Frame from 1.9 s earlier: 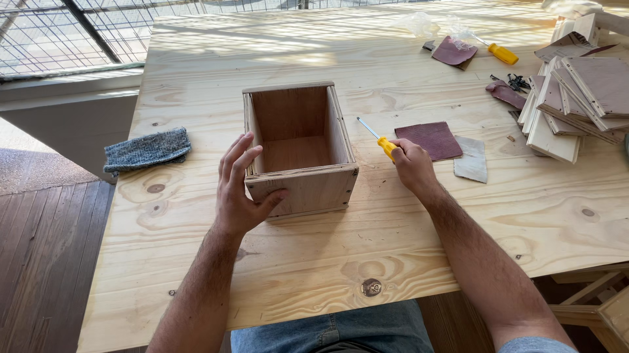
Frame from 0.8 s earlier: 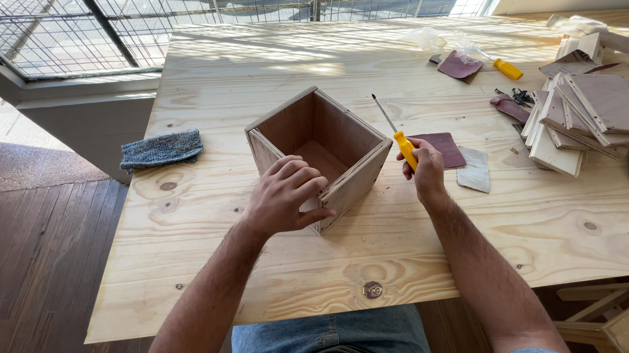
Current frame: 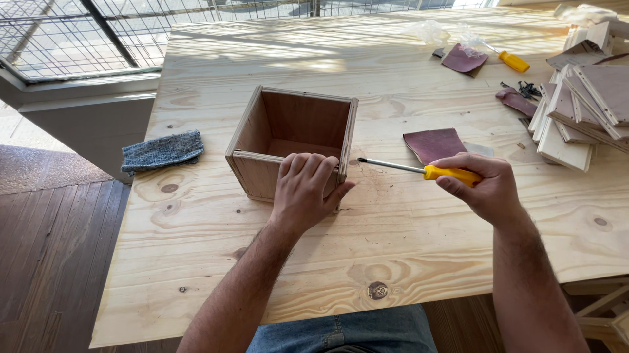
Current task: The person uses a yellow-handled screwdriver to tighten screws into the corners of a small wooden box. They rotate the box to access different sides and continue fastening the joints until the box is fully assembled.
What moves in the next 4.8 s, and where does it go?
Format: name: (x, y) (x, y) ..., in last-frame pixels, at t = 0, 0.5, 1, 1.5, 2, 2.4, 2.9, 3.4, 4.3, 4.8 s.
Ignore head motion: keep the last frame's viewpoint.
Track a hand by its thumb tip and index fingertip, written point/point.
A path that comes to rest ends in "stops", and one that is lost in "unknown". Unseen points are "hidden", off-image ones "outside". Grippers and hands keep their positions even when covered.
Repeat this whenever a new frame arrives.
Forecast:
yellow-handled screwdriver: (429, 173) (418, 198) (416, 210) stops
left hand: (353, 183)/(335, 164) (348, 191)/(334, 175) (345, 192)/(334, 178) (346, 192)/(333, 178) (350, 196)/(333, 179) (349, 195)/(334, 179) (350, 194)/(334, 180) (350, 195)/(336, 177) (350, 192)/(333, 180) (348, 192)/(331, 180)
right hand: (438, 180)/(436, 164) (427, 206)/(426, 192) (425, 218)/(424, 203) (423, 223)/(425, 207) (426, 223)/(417, 220) (421, 228)/(419, 209) (415, 214)/(420, 239) (412, 218)/(427, 233) (434, 232)/(419, 201) (424, 226)/(417, 202)

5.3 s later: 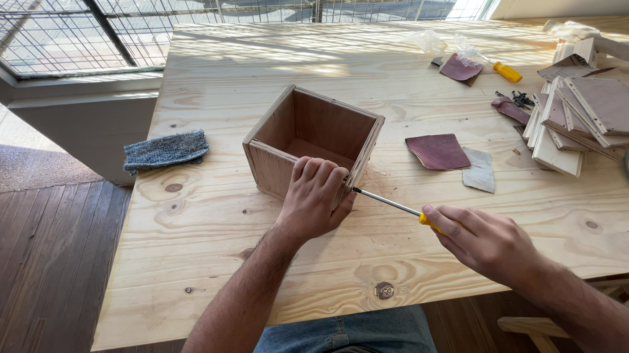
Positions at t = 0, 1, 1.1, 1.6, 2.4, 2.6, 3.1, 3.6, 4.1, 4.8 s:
right hand: (440, 228)/(428, 212) (431, 231)/(421, 212) (425, 238)/(424, 207) (429, 241)/(434, 215) (444, 245)/(451, 227) (471, 223)/(458, 204) (442, 246)/(464, 217) (450, 244)/(460, 212) (450, 231)/(435, 218) (438, 230)/(422, 204)

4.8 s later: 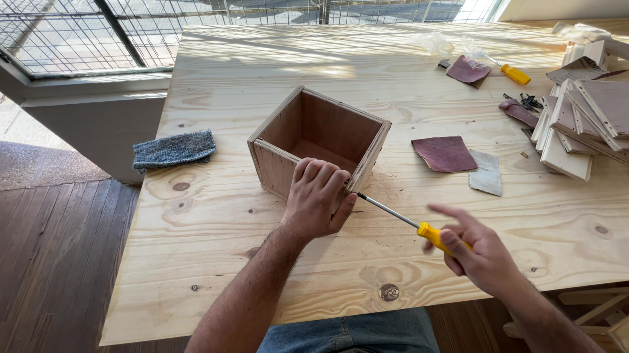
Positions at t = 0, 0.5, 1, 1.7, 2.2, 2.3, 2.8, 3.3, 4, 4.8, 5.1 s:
left hand: (353, 193)/(343, 185) (354, 194)/(345, 185) (354, 194)/(345, 183) (354, 194)/(343, 184) (353, 194)/(344, 184) (353, 194)/(344, 183) (353, 194)/(344, 184) (354, 194)/(345, 183) (352, 194)/(358, 195) stops
right hand: (443, 233)/(428, 207) (445, 240)/(426, 219) (453, 244)/(448, 224) (476, 236)/(459, 216) (462, 242)/(462, 224) (456, 249)/(465, 230) (468, 247)/(459, 213) (456, 249)/(458, 227) (444, 234)/(432, 229) (461, 237)/(442, 216) (453, 251)/(482, 214)

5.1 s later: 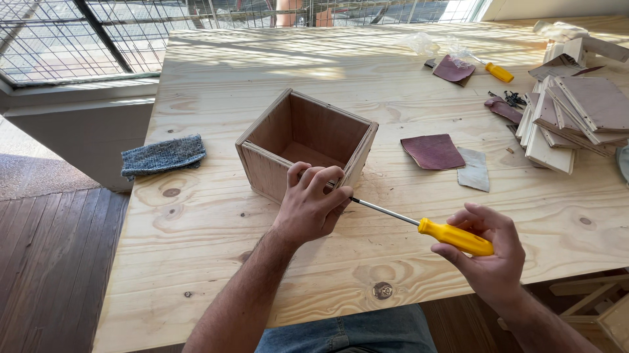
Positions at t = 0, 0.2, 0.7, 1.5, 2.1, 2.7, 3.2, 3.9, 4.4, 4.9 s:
yellow-handled screwdriver: (425, 226) (424, 228) (424, 226) (419, 229) (408, 238) (372, 201) (412, 173) (397, 134) (408, 148) (401, 226)
small black screw: (351, 199) (352, 199) (350, 197) (351, 198) (350, 201) (345, 197) hidden hidden (386, 142) (386, 142)
left hand: (344, 193)/(347, 196) (342, 193)/(346, 198) (348, 196)/(347, 194) (341, 194)/(347, 198) (348, 192)/(349, 201) (349, 196)/(345, 206) (358, 202)/(343, 168) (349, 207)/(353, 169) (348, 194)/(345, 155) (352, 209)/(347, 164)
right hand: (443, 248)/(469, 210) (472, 236)/(474, 219) (449, 248)/(463, 227) (446, 244)/(448, 221) (417, 252)/(406, 230) (352, 202)/(356, 206) (387, 176)/(393, 173) (382, 140)/(386, 138) (402, 162)/(410, 142) (399, 236)/(400, 218)

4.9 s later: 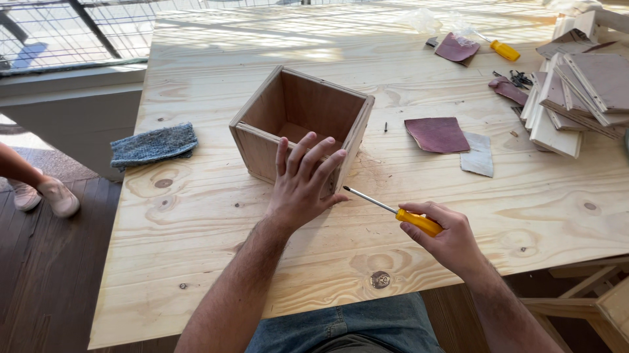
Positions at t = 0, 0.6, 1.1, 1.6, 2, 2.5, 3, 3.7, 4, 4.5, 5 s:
left hand: (351, 197)/(345, 151) (345, 197)/(345, 152) (345, 198)/(345, 152) (353, 203)/(346, 151) (354, 198)/(346, 150) (355, 199)/(345, 149) (347, 173)/(339, 145) stops
right hand: (400, 225)/(401, 206) (399, 221)/(396, 205) (402, 223)/(397, 205) (401, 223)/(396, 204) (394, 222)/(393, 201) (398, 223)/(392, 205) (402, 220)/(398, 202) (398, 208)/(401, 229) (403, 219)/(399, 218) (397, 217)/(388, 229) (395, 217)/(398, 229)

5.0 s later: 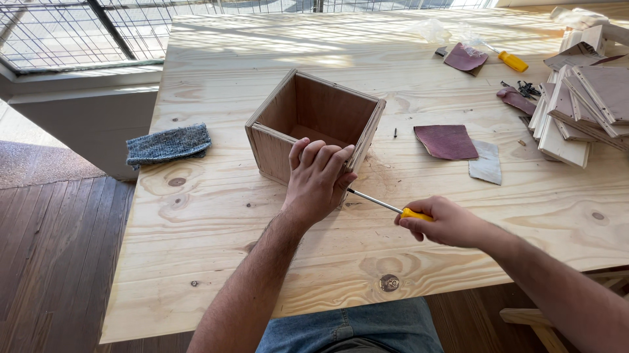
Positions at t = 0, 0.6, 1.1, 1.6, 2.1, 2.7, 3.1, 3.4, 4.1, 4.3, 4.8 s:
right hand: (403, 222)/(406, 234) (410, 228)/(397, 202) (414, 223)/(399, 222) (407, 223)/(417, 235) (405, 230)/(410, 221) (410, 223)/(408, 218) (409, 231)/(405, 216) (412, 228)/(405, 221) (406, 228)/(410, 221) (417, 228)/(405, 235) (409, 227)/(410, 243)

